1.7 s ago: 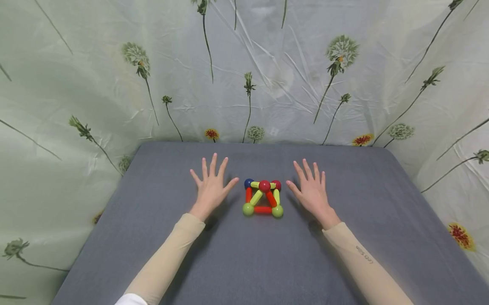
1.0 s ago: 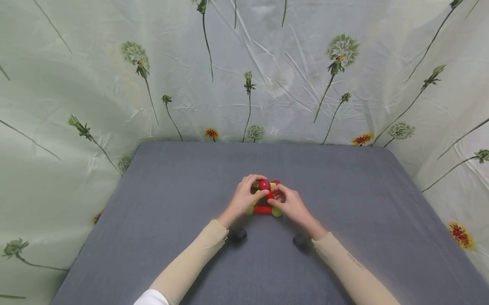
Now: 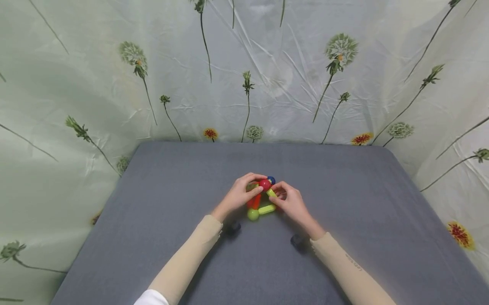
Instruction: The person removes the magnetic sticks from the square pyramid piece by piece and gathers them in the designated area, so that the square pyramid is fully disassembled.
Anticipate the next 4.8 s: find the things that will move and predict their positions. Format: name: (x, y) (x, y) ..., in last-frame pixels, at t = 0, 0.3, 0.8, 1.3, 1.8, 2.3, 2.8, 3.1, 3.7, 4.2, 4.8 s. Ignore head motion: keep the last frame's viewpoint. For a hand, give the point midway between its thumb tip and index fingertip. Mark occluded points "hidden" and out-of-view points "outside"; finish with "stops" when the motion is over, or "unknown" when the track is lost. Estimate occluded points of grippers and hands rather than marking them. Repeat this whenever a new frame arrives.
red magnetic ball: (265, 185) (263, 184) (266, 186) (265, 184) (262, 181) (264, 187) (265, 189) (261, 174) (253, 169) stops
red magnetic ball: hidden hidden (274, 218) (257, 221) (247, 218) stops
blue magnetic ball: (271, 180) (272, 181) (285, 192) (281, 199) (278, 204) (276, 216) (275, 221) stops
green magnetic ball: (253, 214) (249, 212) (245, 209) hidden hidden hidden hidden (246, 191) stops
green magnetic ball: (251, 186) (252, 185) (254, 184) (256, 183) hidden hidden hidden (274, 194) stops
red magnetic stick: (257, 201) (253, 201) (252, 200) (252, 197) (252, 193) (252, 189) stops
yellow-green magnetic stick: (271, 194) (269, 195) (269, 205) (257, 206) (251, 203) stops
yellow-green magnetic stick: (266, 183) (269, 182) (275, 190) (272, 194) (268, 200) (271, 204) stops
red magnetic stick: (251, 202) hidden hidden hidden hidden hidden hidden (261, 192) stops
yellow-green magnetic stick: (267, 209) (263, 209) (259, 213) (248, 211) (243, 205) (244, 207) (244, 208) (245, 203) stops
red magnetic stick: hidden hidden (277, 205) (268, 211) (260, 214) (261, 217) stops
red magnetic stick: hidden hidden hidden hidden (269, 191) (272, 196) (274, 202) stops
left hand: (264, 184) (265, 183) (267, 185) (266, 186) (263, 184) (265, 189) (266, 190) (260, 176) (253, 168) (256, 167) (251, 187)

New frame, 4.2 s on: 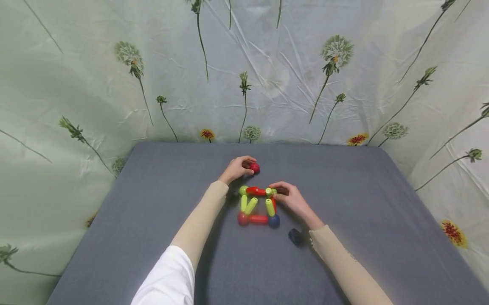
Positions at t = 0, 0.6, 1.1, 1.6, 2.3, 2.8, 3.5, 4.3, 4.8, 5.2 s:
red magnetic stick: (252, 191) (252, 189) (252, 184) (235, 172) (213, 168) stops
yellow-green magnetic stick: (268, 191) (268, 191) (268, 191) (268, 191) (268, 191) (268, 191) (236, 176) (216, 173) stops
yellow-green magnetic stick: (251, 206) (251, 206) (251, 206) (251, 206) (251, 206) (251, 206) (251, 206) (251, 206) (250, 206) (245, 194)
left hand: (253, 167) (249, 188) (251, 185) (235, 174) (210, 168) (248, 176) (229, 178) (220, 175) (253, 203) (239, 191)

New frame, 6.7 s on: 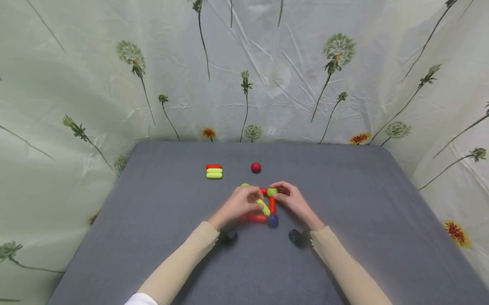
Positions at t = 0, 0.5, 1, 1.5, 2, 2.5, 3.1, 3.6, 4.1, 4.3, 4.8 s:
green magnetic ball: (244, 186) (244, 186) (244, 186) (245, 188) (244, 177) (244, 168) stops
yellow-green magnetic stick: (264, 207) (225, 185) (214, 179) stops
red magnetic stick: (264, 191) (264, 191) (264, 191) (264, 191) (264, 191) (264, 191) (259, 194) (259, 191) (222, 184) (214, 184) (213, 183)
left hand: (262, 205) (219, 185) (207, 178) (247, 190) (246, 179) (245, 166) (254, 194) (255, 191) (218, 185) (208, 184) (229, 191)

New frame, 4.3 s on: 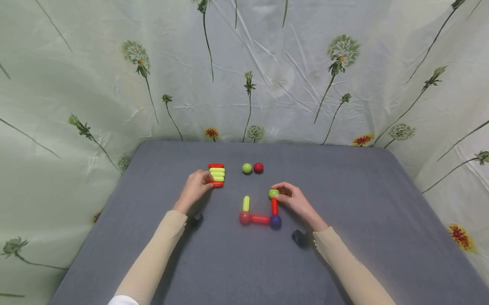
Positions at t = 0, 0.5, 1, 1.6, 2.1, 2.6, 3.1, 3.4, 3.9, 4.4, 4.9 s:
red magnetic ball: (245, 218) (245, 218) (245, 218) (245, 218) (245, 218) (247, 212) (250, 177) stops
yellow-green magnetic stick: (246, 203) (246, 203) (245, 203) (213, 189) stops
red magnetic stick: (261, 219) (261, 219) (261, 219) (261, 219) (261, 219) (261, 219) (261, 219) (261, 219) (262, 222) (253, 211) (216, 195)
left hand: (210, 184) (232, 191) (244, 202) (206, 189) (232, 205) (249, 214) (247, 177) (246, 176) (260, 225) (248, 212) (209, 196)

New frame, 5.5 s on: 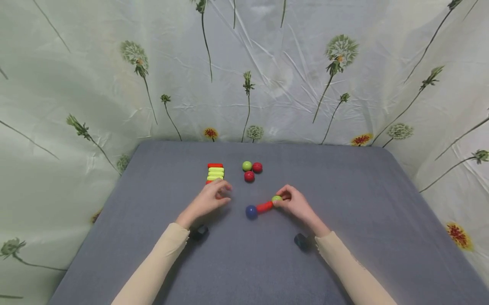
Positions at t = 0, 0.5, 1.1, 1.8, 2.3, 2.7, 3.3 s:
blue magnetic ball: (251, 212) (250, 204) (238, 173) stops
green magnetic ball: (277, 201) (278, 202) (277, 202) (277, 203) (277, 202) (274, 195) (264, 178)
red magnetic stick: (264, 207) (265, 203) (264, 204) (264, 203) (262, 202) (228, 201) (214, 202)
left hand: (229, 197) (251, 207) (236, 172) (255, 196) (261, 201) (226, 202) (209, 202)
right hand: (273, 200) (273, 203) (273, 203) (272, 203) (274, 202) (271, 194) (261, 177)

